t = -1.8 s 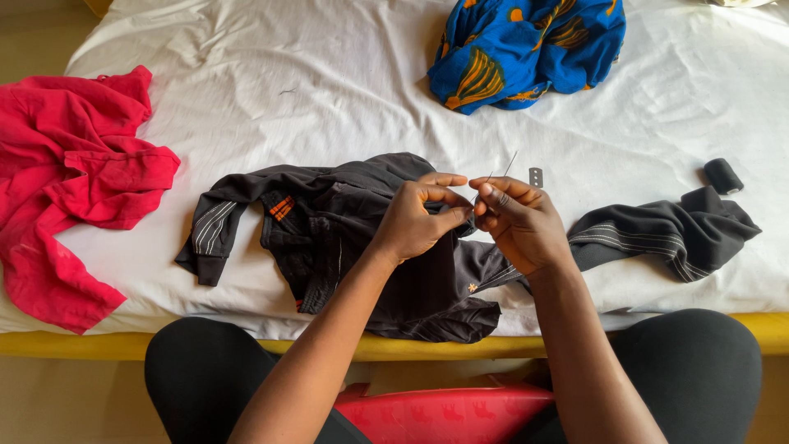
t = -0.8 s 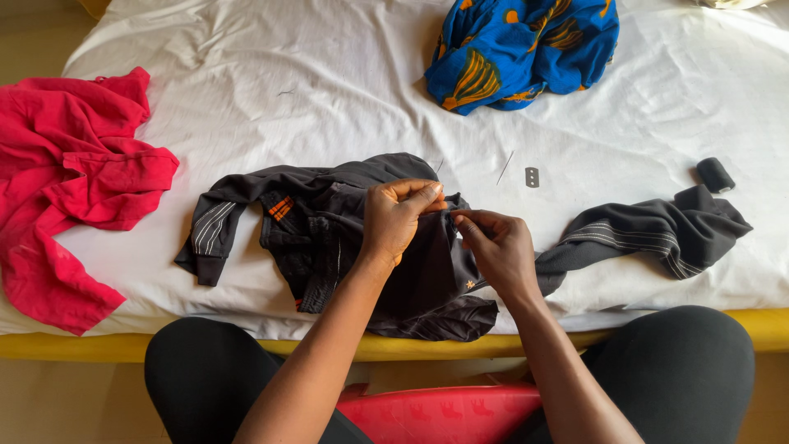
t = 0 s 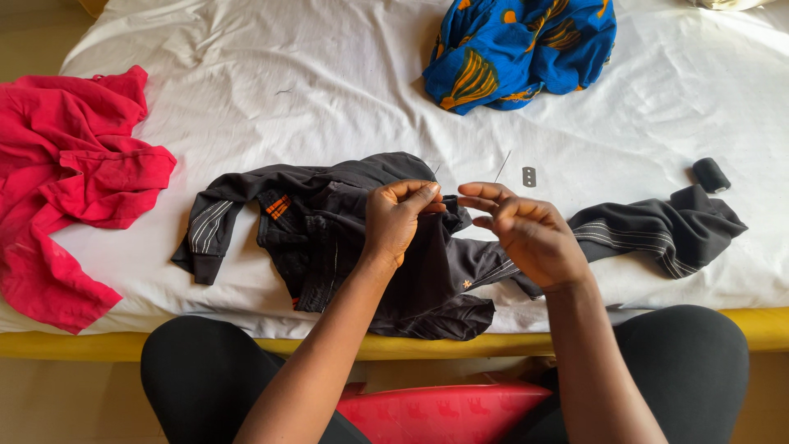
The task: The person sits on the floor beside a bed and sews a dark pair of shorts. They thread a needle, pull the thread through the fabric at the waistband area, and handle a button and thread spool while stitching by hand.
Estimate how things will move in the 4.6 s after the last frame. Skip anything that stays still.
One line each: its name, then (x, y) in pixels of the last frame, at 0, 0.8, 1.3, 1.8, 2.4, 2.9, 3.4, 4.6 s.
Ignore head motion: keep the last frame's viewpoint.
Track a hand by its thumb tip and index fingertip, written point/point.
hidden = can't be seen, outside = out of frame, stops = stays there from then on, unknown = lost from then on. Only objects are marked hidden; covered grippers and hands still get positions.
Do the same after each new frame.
threaded sewing needle: (436, 171) (471, 184) (471, 194) (470, 203) (476, 189) (474, 192) hidden hidden
left hand: (434, 186)/(440, 188) (471, 194)/(469, 184) (457, 200)/(456, 206) (449, 206)/(452, 202) (459, 182)/(461, 181) (462, 210)/(469, 207) (462, 195)/(469, 211) (453, 184)/(460, 173)
right hand: (508, 220)/(499, 228) (455, 213)/(453, 207) (456, 223)/(449, 213) (458, 225)/(451, 215) (491, 193)/(485, 184) (482, 209)/(482, 196) (477, 196)/(480, 187) (477, 192)/(485, 190)

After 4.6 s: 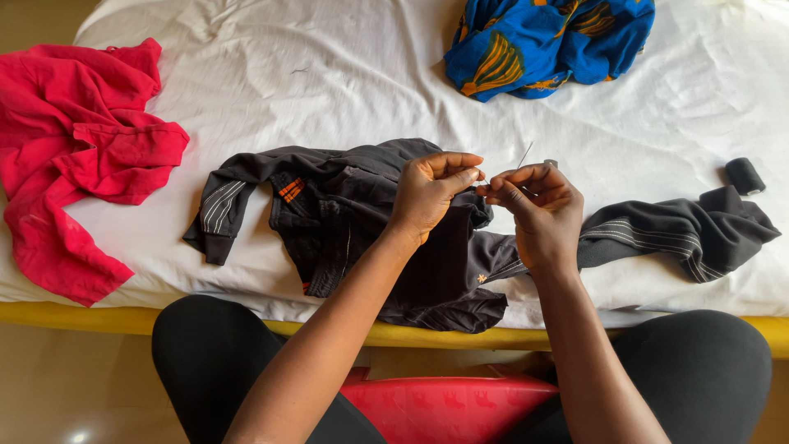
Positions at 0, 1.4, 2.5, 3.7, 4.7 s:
left hand: (474, 172)/(481, 161) (424, 180)/(428, 183) (494, 169)/(488, 165) (487, 199)/(490, 194) (480, 194)/(474, 197)
right hand: (499, 181)/(508, 179) (501, 231)/(499, 204) (490, 211)/(487, 197) (500, 194)/(509, 183) (487, 207)/(486, 203)

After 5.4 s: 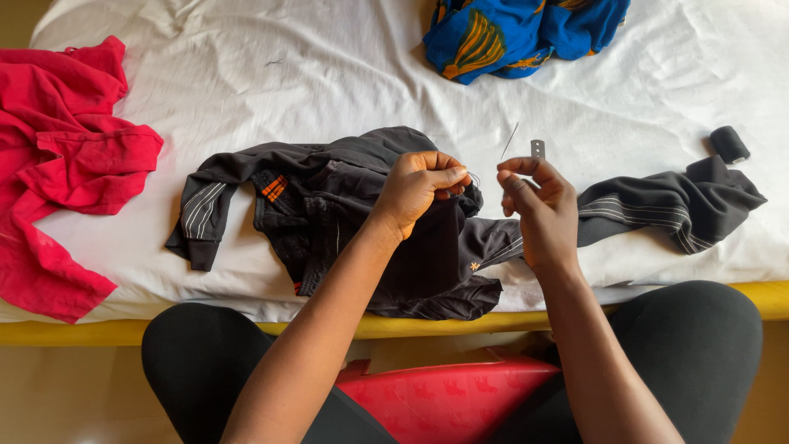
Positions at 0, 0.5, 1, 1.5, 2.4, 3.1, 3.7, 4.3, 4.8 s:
threaded sewing needle: (472, 176) hidden hidden hidden (491, 207) hidden hidden hidden hidden
left hand: (462, 169)/(466, 175) (459, 168)/(460, 173) (438, 167)/(437, 171) (408, 175)/(411, 182) (418, 178)/(418, 175) (447, 193)/(438, 189) (459, 204)/(451, 195) (451, 194)/(452, 193) (454, 192)/(454, 187)
right hand: (499, 174)/(499, 171) (471, 199)/(470, 194) (519, 191)/(509, 199) (516, 219)/(517, 223) (505, 177)/(489, 183) (465, 211)/(460, 192) (458, 209)/(456, 201) (474, 198)/(466, 193) (470, 198)/(461, 194)

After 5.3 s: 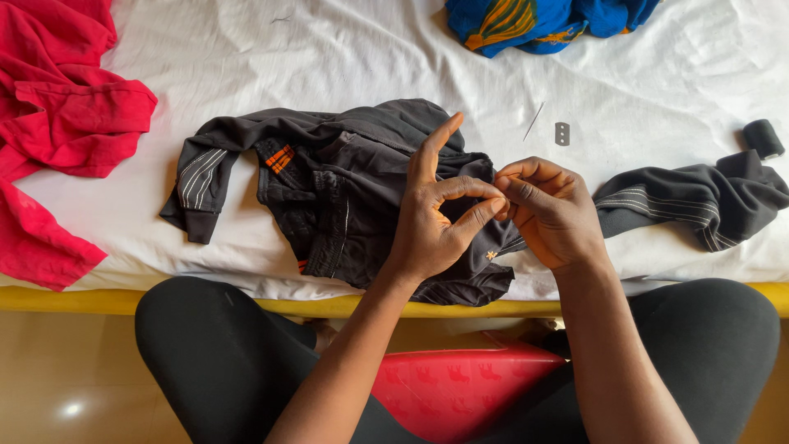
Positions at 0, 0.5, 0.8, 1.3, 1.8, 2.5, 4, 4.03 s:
left hand: (502, 208)/(497, 201) (489, 201)/(488, 188) (482, 195)/(483, 194) (477, 178)/(493, 181) (476, 181)/(480, 179) (417, 151)/(428, 159) (486, 168)/(484, 162) (487, 168)/(486, 162)
right hand: (510, 182)/(504, 178) (505, 190)/(506, 180) (501, 186)/(499, 176) (490, 185)/(491, 180) (488, 190)/(493, 182) (529, 192)/(530, 194) (496, 184)/(489, 173) (494, 187)/(487, 175)

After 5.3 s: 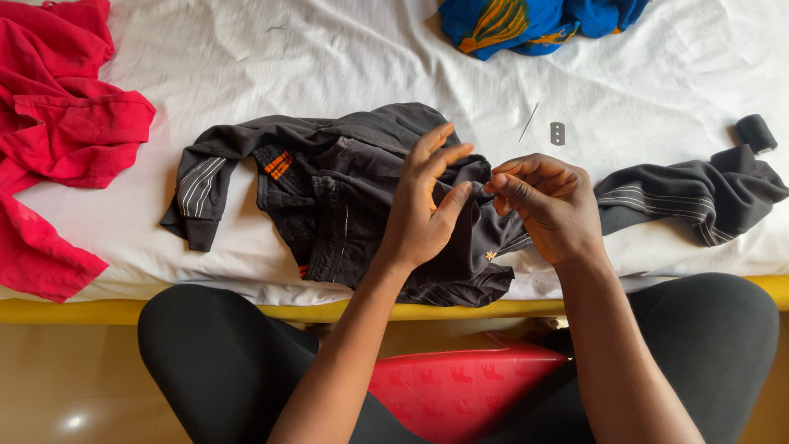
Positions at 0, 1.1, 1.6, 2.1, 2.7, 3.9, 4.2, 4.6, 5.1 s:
left hand: (472, 185)/(473, 152) (476, 190)/(480, 192) (470, 180)/(482, 188) (477, 189)/(478, 192) (476, 187)/(475, 189) (464, 178)/(463, 180) (463, 173)/(458, 179) (436, 168)/(429, 177) (435, 180)/(424, 190)
right hand: (505, 180)/(501, 176) (508, 178)/(497, 176) (503, 179)/(494, 179) (500, 176)/(493, 176) (500, 175)/(496, 150) (488, 191)/(480, 187) (507, 192)/(504, 182) (539, 212)/(537, 209) (532, 218)/(543, 222)

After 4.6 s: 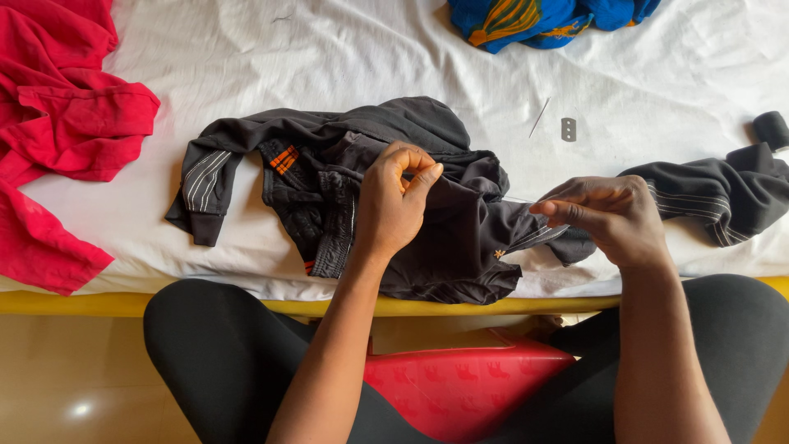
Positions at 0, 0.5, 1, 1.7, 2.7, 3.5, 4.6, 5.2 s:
threaded sewing needle: hidden hidden (520, 200) hidden (516, 169) hidden hidden hidden
left hand: (441, 164)/(434, 173) (439, 177)/(428, 186) (450, 177)/(444, 189) (480, 181)/(476, 190) (483, 177)/(485, 185) (487, 195)/(485, 192) (480, 182)/(489, 189) (434, 159)/(446, 168)
right hand: (545, 209)/(543, 206) (538, 216)/(549, 220) (555, 201)/(545, 212) (485, 207)/(483, 188) (501, 194)/(492, 188) (503, 197)/(502, 189) (488, 202)/(489, 193) (512, 226)/(514, 216)

